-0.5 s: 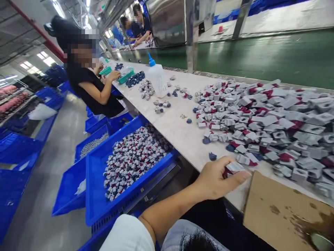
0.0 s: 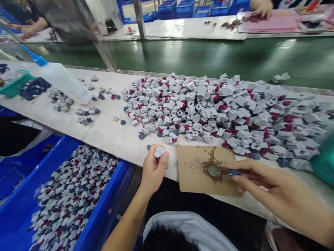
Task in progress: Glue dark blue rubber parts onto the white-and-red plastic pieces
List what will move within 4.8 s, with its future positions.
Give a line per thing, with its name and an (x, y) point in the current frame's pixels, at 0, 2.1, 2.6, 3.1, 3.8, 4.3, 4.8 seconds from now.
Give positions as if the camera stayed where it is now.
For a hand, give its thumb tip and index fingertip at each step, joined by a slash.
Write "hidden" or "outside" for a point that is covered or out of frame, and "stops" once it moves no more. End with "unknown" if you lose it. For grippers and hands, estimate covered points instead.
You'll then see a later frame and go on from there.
white-and-red plastic piece: hidden hidden hidden (220, 67) (185, 79) (156, 126) (160, 135)

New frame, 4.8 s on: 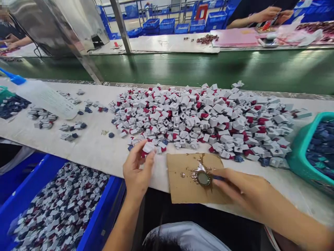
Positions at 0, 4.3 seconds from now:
left hand: (152, 152)/(146, 141) (111, 105)/(128, 110)
right hand: (222, 180)/(214, 177) (172, 71)/(173, 82)

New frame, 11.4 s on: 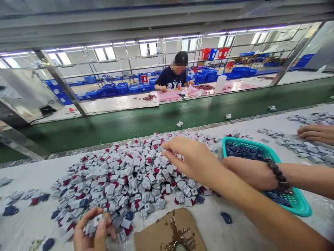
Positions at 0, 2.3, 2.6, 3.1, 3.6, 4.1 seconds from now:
white-and-red plastic piece: (94, 224) outside outside outside outside outside
left hand: (104, 210)/(96, 209) (129, 250)/(124, 233) (130, 250)/(127, 234) outside outside outside
right hand: (166, 148)/(164, 148) outside outside outside unknown

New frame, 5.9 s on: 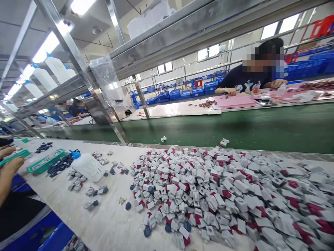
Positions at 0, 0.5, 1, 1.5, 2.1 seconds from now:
white-and-red plastic piece: (163, 139) (163, 139) (151, 132) outside outside

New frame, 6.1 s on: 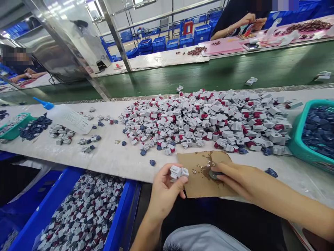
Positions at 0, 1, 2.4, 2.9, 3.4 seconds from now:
white-and-red plastic piece: (179, 173) (200, 182) hidden hidden hidden
dark blue rubber part: (216, 173) (212, 183) hidden hidden hidden
white-and-red plastic piece: hidden hidden (146, 81) (153, 103) (167, 146)
left hand: (187, 176)/(182, 167) (210, 193)/(204, 184) (92, 129)/(83, 113) (149, 87)/(147, 85) (174, 150)/(170, 142)
right hand: (219, 174)/(217, 178) (208, 167)/(201, 169) unknown

